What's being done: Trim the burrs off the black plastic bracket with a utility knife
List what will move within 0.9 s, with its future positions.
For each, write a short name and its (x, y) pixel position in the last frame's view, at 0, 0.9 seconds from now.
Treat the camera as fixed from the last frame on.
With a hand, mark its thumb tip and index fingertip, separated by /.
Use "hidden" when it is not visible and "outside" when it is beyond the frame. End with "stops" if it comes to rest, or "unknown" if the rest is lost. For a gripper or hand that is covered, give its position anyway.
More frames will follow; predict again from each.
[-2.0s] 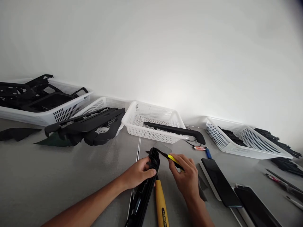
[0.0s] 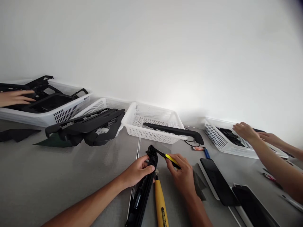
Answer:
long black plastic bracket: (143, 189) (134, 181)
left hand: (157, 166)/(157, 163) (141, 145)/(135, 136)

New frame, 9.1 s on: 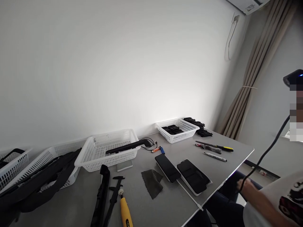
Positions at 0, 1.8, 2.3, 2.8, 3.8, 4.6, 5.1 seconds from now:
long black plastic bracket: (100, 202) hidden hidden hidden (107, 171) (104, 173) (104, 169)
yellow and black utility knife: hidden hidden hidden (113, 174) (118, 166) (120, 164) (117, 166)

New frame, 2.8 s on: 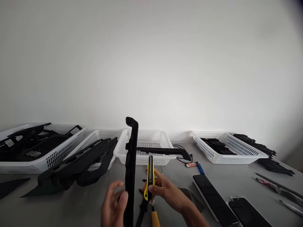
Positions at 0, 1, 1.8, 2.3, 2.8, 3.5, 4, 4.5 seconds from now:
yellow and black utility knife: (151, 178) (151, 167) (154, 166) (150, 167) (155, 166) (154, 175) stops
right hand: (148, 189)/(144, 175) (149, 171)/(146, 168) (154, 171)/(150, 172) (151, 174)/(148, 175) (154, 170)/(152, 170) (153, 176)/(156, 182) (154, 178)/(156, 182) (155, 179)/(158, 186)

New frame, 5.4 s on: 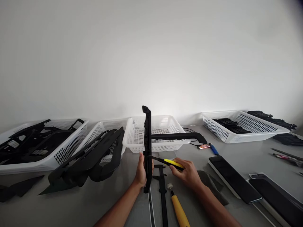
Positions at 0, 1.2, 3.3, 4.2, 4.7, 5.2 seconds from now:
long black plastic bracket: (148, 149) (151, 142) (149, 142) (146, 180) (147, 186) (148, 181)
yellow and black utility knife: (170, 163) (168, 165) (164, 155) (164, 169) (168, 174) (169, 172)
left hand: (141, 152)/(150, 167) (146, 149)/(152, 164) (154, 158)/(151, 160) (152, 198)/(150, 192) (157, 206)/(153, 205) (156, 207)/(153, 205)
right hand: (170, 165)/(172, 168) (170, 169)/(169, 168) (168, 160)/(167, 157) (165, 172)/(165, 175) (165, 175)/(164, 175) (166, 174)/(165, 175)

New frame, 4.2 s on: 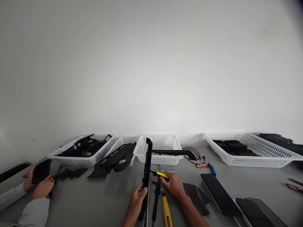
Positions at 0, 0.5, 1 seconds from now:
left hand: (147, 186)/(149, 187) (150, 193)/(149, 196) (150, 194)/(150, 195)

